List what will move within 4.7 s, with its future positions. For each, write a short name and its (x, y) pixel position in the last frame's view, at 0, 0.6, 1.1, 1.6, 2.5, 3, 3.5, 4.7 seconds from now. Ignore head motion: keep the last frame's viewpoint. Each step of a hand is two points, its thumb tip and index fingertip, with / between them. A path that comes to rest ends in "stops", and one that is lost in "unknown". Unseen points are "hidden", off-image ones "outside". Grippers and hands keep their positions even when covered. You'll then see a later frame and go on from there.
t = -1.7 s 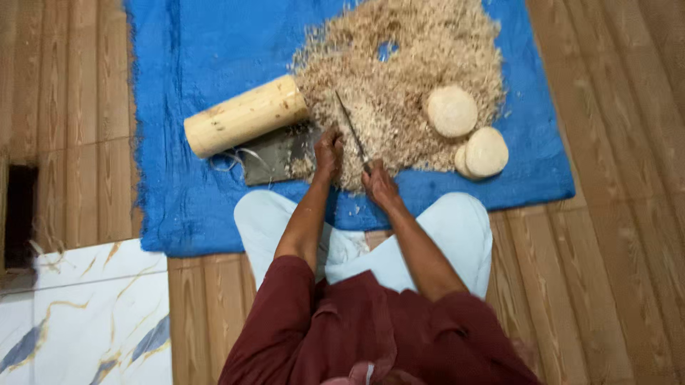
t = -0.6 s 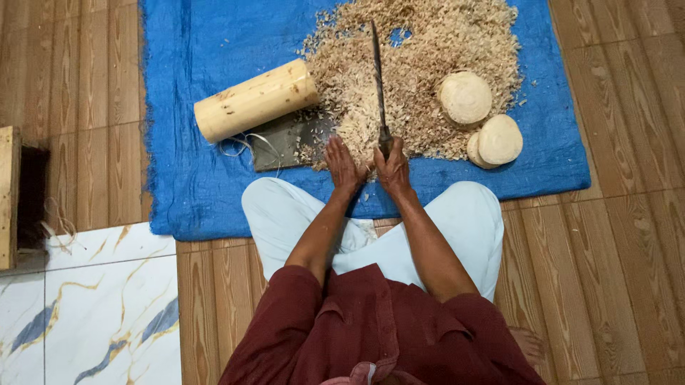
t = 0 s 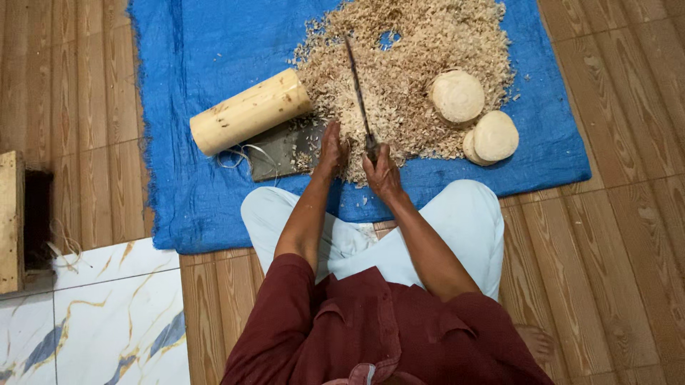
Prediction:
long machete knife: (360, 99) (345, 105) (346, 116) (353, 130) (342, 113) (341, 106) (348, 117) (341, 110)
left hand: (348, 135)/(339, 116) (336, 143)/(335, 124) (336, 139)/(336, 124) (336, 137)/(335, 123) (333, 135)/(329, 132) (331, 135)/(328, 130) (329, 138)/(329, 133) (328, 138)/(324, 135)
right hand: (366, 159)/(378, 151) (360, 163)/(371, 154) (359, 166)/(369, 157) (362, 169)/(374, 160) (355, 165)/(367, 157) stops

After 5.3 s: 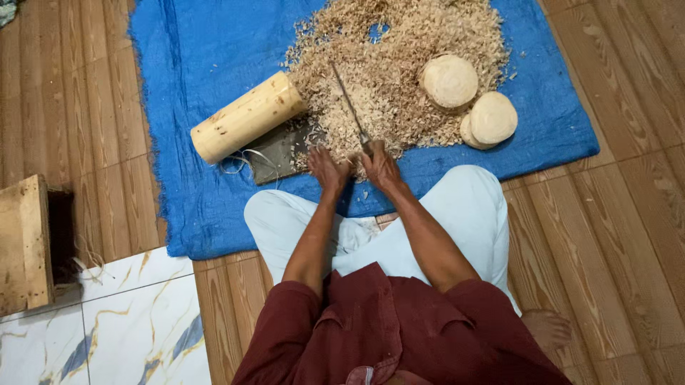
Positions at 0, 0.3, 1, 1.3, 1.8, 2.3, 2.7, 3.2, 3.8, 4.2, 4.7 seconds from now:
long machete knife: (351, 109) (360, 118) (344, 127) (341, 104) (348, 117) (342, 130) (351, 113) (354, 115) (342, 131) (351, 119) (378, 106)
left hand: (350, 157)/(319, 145) (353, 144)/(333, 123) (338, 135)/(335, 122) (331, 142)/(322, 124) (333, 137)/(331, 135) (333, 138)/(332, 130) (342, 154)/(331, 148) (333, 141)/(329, 138) (326, 140)/(319, 134) (330, 133)/(325, 121) (353, 170)/(333, 141)
right hand: (363, 154)/(373, 146) (368, 160)/(382, 152) (359, 165)/(370, 156) (358, 156)/(368, 146) (360, 157)/(371, 151) (357, 170)/(369, 164) (364, 160)/(375, 150) (362, 159)/(375, 152) (359, 169)/(365, 144) (365, 163)/(369, 136) (376, 153)/(387, 139)

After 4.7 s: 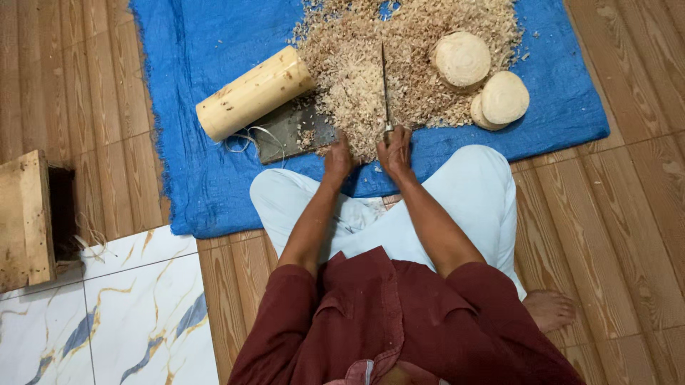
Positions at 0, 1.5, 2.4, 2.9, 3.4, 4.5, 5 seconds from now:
long machete knife: (385, 93) (356, 100) (355, 53) (361, 64) (367, 88) (375, 88) (367, 86)
left hand: (358, 159)/(338, 129) (345, 124)/(335, 112) (345, 118)/(338, 113) (342, 121)/(338, 124) (340, 118)/(335, 112) (342, 99)/(328, 91) (348, 98)/(343, 86)
right hand: (382, 141)/(394, 128) (372, 138)/(381, 113) (371, 121)/(377, 92) (373, 120)/(379, 93) (376, 130)/(380, 107) (383, 136)/(392, 112) (380, 134)/(385, 108)

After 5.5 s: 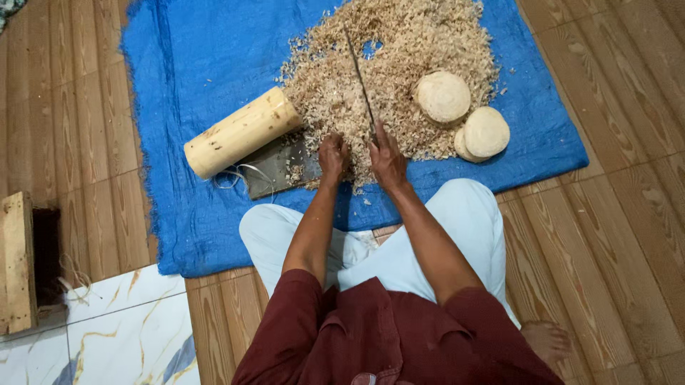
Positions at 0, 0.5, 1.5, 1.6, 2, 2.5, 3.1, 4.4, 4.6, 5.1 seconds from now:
long machete knife: (362, 86) (379, 94) (376, 103) (360, 90) (352, 120) (347, 130) (364, 111) (366, 90) (351, 105) (362, 94)
left hand: (343, 144)/(342, 138) (345, 146)/(341, 145) (338, 146)/(340, 137) (338, 146)/(340, 138) (336, 143)/(338, 141) (338, 142)/(320, 131) (330, 116)/(321, 103) (347, 136)/(339, 132) (345, 135)/(339, 125) (343, 113)/(344, 105)
right hand: (370, 147)/(378, 122) (381, 145)/(390, 120) (377, 151)/(390, 125) (366, 147)/(377, 120) (364, 164)/(369, 139) (359, 172)/(361, 146) (374, 158)/(380, 135) (376, 148)/(385, 122) (368, 156)/(374, 130) (372, 153)/(378, 128)

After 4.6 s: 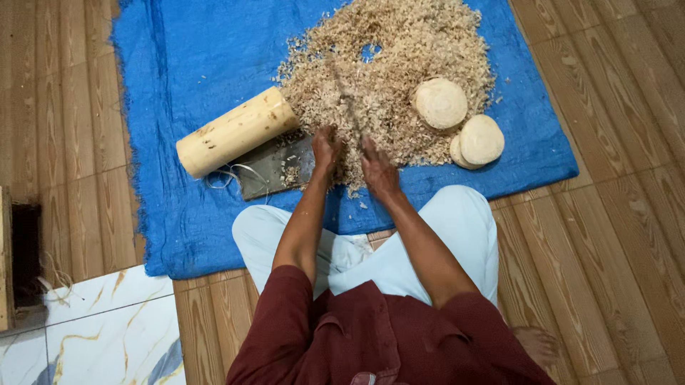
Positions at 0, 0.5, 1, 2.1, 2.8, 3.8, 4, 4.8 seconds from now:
long machete knife: (349, 108) (360, 98) (376, 84) (358, 81) (374, 114) (348, 122) (366, 101) (387, 103)
left hand: (341, 138)/(335, 128) (340, 117)/(341, 109) (353, 141)/(349, 127) (338, 152)/(335, 150) (339, 162)/(334, 150) (336, 160)/(330, 158) (336, 158)/(331, 152) (337, 159)/(336, 157)
right hand: (363, 159)/(370, 133) (367, 156)/(375, 132) (376, 145)/(388, 121) (367, 148)/(374, 124) (379, 159)/(385, 136) (364, 157)/(364, 135) (374, 135)/(379, 114) (387, 147)/(395, 126)

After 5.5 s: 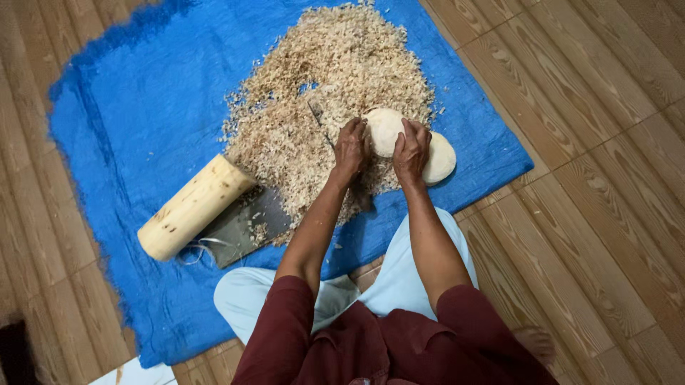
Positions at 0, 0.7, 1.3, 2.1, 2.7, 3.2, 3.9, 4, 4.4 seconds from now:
round pale stem slice: (384, 132) (388, 129) (388, 128) (388, 124) (381, 126) (364, 141) (336, 146) (349, 144) (356, 132)
left hand: (368, 136)/(364, 120) (371, 136)/(362, 115) (370, 142)/(368, 125) (369, 139)/(366, 135) (366, 150)/(361, 123) (352, 139)/(349, 134) (331, 148)/(327, 140) (343, 146)/(338, 137) (350, 133)/(346, 126)
right hand: (400, 136)/(404, 121) (392, 136)/(414, 113) (394, 135)/(401, 125) (389, 142)/(395, 128) (376, 146)/(373, 139) (375, 135)/(377, 121) (390, 129)/(399, 117) (390, 129)/(398, 121) (384, 123)/(385, 119)

